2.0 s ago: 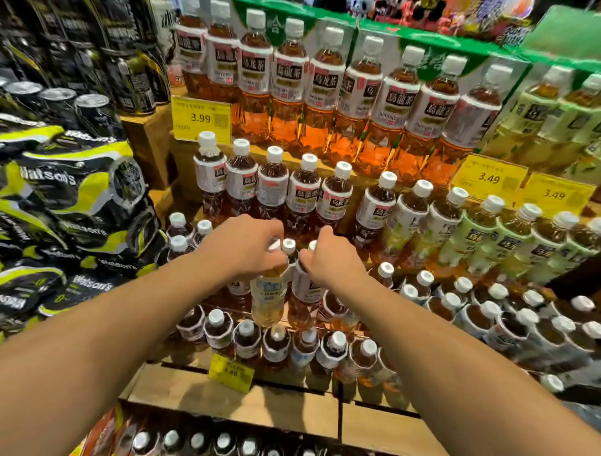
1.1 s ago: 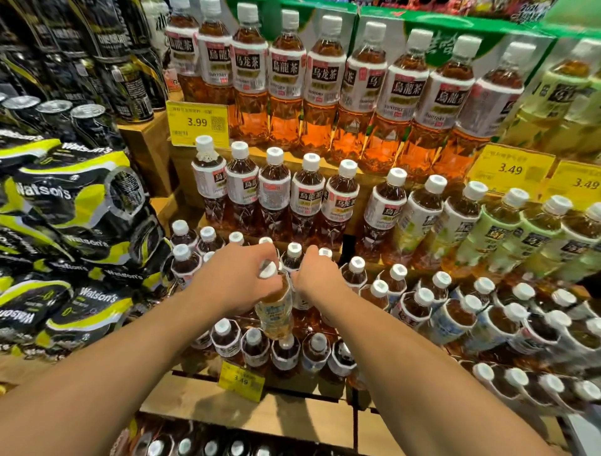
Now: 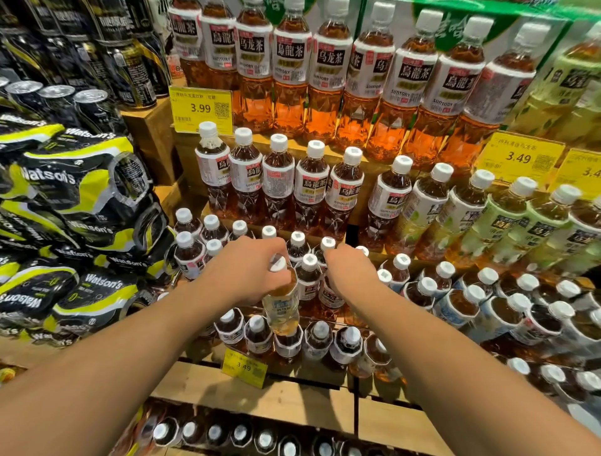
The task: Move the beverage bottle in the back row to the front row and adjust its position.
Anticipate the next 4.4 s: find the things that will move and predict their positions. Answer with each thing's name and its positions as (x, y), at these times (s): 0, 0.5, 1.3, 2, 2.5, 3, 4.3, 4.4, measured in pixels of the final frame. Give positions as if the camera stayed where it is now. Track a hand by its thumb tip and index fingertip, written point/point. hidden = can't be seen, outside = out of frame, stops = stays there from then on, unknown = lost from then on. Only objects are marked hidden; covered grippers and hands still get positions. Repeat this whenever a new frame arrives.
blue-label jasmine tea bottle: (281, 301) (322, 298) outside outside outside outside hidden hidden
dark oolong tea bottle: hidden outside outside outside outside outside (344, 282) (325, 288)
left hand: (289, 267)/(286, 258) (337, 259)/(333, 248) outside outside outside outside (362, 306)/(341, 254) (332, 309)/(316, 256)
right hand: (345, 265)/(335, 257) (326, 303)/(321, 274) outside outside outside outside (330, 288)/(344, 255) (305, 293)/(324, 264)

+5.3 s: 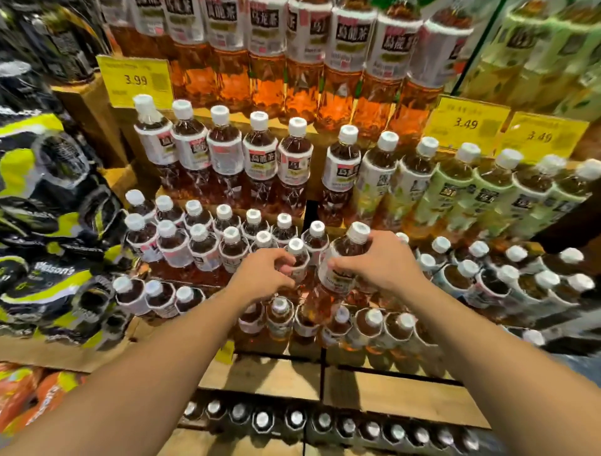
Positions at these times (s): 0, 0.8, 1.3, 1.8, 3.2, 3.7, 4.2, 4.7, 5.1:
dark oolong tea bottle: (336, 275) (381, 273) (366, 270) (335, 261) (320, 283) (325, 268) hidden hidden hidden
blue-label jasmine tea bottle: hidden (334, 276) (327, 272) (268, 303) (285, 321) (299, 320) (347, 313) (447, 349) (552, 357)
left hand: (292, 286)/(295, 266) (346, 257)/(335, 250) (341, 242)/(322, 234) (283, 250)/(259, 246) (293, 291)/(272, 284) (309, 292)/(289, 287) (373, 282)/(347, 267) (465, 313)/(470, 309) (508, 301)/(513, 300)
right hand: (326, 259)/(349, 260) (374, 258)/(389, 251) (355, 255)/(379, 247) (320, 254)/(345, 248) (313, 289)/(312, 263) (314, 271)/(323, 255) (359, 300)/(342, 273) (431, 350)/(455, 310) (544, 356)/(561, 331)

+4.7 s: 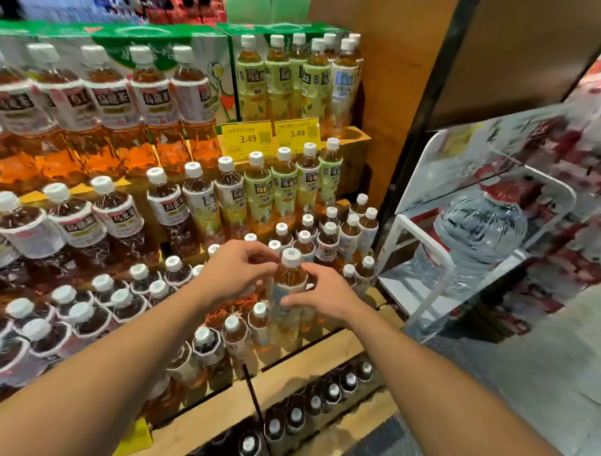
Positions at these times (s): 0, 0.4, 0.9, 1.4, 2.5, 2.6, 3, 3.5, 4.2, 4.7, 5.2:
blue-label jasmine tea bottle: (286, 296) (346, 272) (350, 248) (341, 242) (314, 255) (319, 254) (325, 250) stops
white-label oolong tea bottle: (326, 246) (326, 246) (334, 243) (341, 242) (320, 244) (314, 247) (274, 289) (236, 324) (209, 316) (206, 324) (177, 355)
white-label oolong tea bottle: (246, 275) (246, 275) (246, 275) (246, 275) (246, 275) (246, 275) (246, 275) (246, 275) (239, 285) stops
left hand: (280, 265)/(283, 261) (321, 244)/(324, 243) (340, 235)/(330, 225) (347, 224)/(334, 218) (318, 221)/(305, 219) (312, 222)/(298, 222) (273, 260)/(257, 260) (235, 298)/(216, 298) (208, 287)/(192, 287) (204, 296)/(185, 299) (162, 337)/(143, 343)
right hand: (276, 302)/(290, 268) (349, 267)/(357, 247) (367, 232)/(367, 216) (354, 232)/(356, 215) (331, 252)/(334, 232) (335, 254)/(335, 235) (328, 259)/(340, 229) (253, 297)/(251, 281) (228, 269)/(237, 259) (220, 272)/(225, 259) (226, 267)/(236, 263)

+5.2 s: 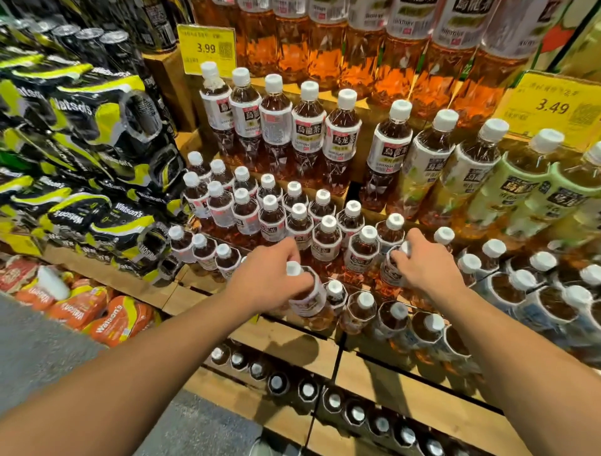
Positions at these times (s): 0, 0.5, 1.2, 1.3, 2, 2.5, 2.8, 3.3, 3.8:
white-label oolong tea bottle: (309, 298) (264, 307) (258, 320) (265, 318) (310, 291) (317, 294) hidden hidden hidden
white-label oolong tea bottle: (394, 268) (404, 265) (404, 265) (404, 265) (404, 265) (404, 265) (408, 267) (405, 276) (375, 244)
blue-label jasmine tea bottle: (333, 298) (333, 298) (287, 299) (289, 297) (358, 355) (388, 347) (422, 354) (486, 350) (461, 273)
left hand: (309, 275)/(293, 269) (267, 285)/(249, 279) (260, 314)/(250, 304) (268, 311)/(259, 301) (307, 286)/(310, 275) (332, 267)/(315, 269) (431, 264)/(431, 227) (429, 261)/(423, 246) (421, 189)/(396, 178)
right hand: (398, 248)/(411, 250) (338, 261)/(349, 252) (302, 292)/(303, 276) (302, 295)/(305, 279) (358, 351)/(363, 333) (386, 337)/(391, 318) (416, 323)/(428, 312) (472, 303)/(486, 290) (458, 228)/(475, 222)

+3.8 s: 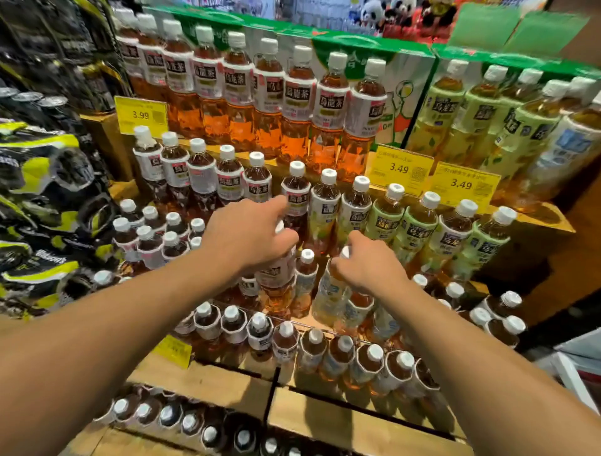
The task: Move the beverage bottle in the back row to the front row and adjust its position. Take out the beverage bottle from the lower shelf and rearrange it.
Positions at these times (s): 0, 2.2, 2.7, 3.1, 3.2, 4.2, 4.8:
blue-label jasmine tea bottle: (559, 155) (559, 155) (559, 155) (559, 155) (559, 155) (575, 157) (536, 271)
white-label oolong tea bottle: (276, 273) hidden hidden hidden (296, 285) hidden hidden
blue-label jasmine tea bottle: (333, 290) (314, 298) stops
right hand: (338, 256)/(351, 250) (325, 283)/(318, 275) (314, 287)/(318, 270) (425, 258)/(426, 252) (456, 242)/(457, 234) (532, 174)/(575, 170) (505, 282)/(534, 270)

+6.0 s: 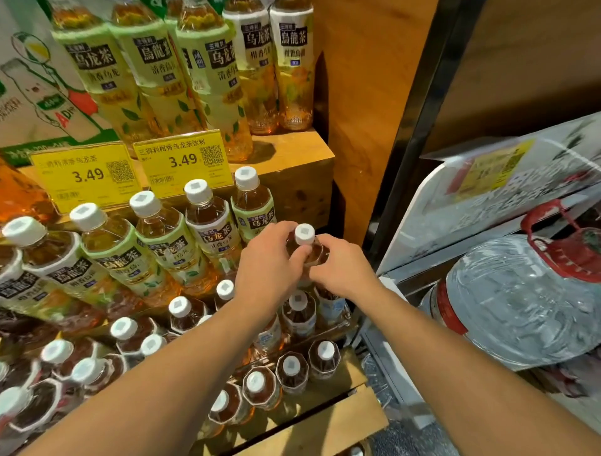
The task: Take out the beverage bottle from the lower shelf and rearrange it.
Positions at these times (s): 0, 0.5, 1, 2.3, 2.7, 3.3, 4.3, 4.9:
blue-label jasmine tea bottle: (306, 252) (307, 259) hidden (294, 271) stops
purple-label tea bottle: (292, 373) (292, 373) (292, 373) (292, 373) (292, 373) (292, 373) (292, 389) (350, 410)
purple-label tea bottle: (324, 360) (324, 360) (324, 360) (321, 358) (323, 356) (322, 364) (313, 403) (313, 403)
left hand: (309, 241)/(301, 225) (301, 246)/(303, 240) (288, 254)/(296, 247) (282, 374)/(290, 351) (243, 433)/(251, 387) outside outside outside
right hand: (304, 268)/(304, 242) (300, 271)/(303, 257) (306, 259)/(306, 254) (318, 362)/(322, 340) (314, 368)/(321, 344) (315, 373)/(316, 343) (282, 377)/(289, 365) (345, 387)/(351, 377)

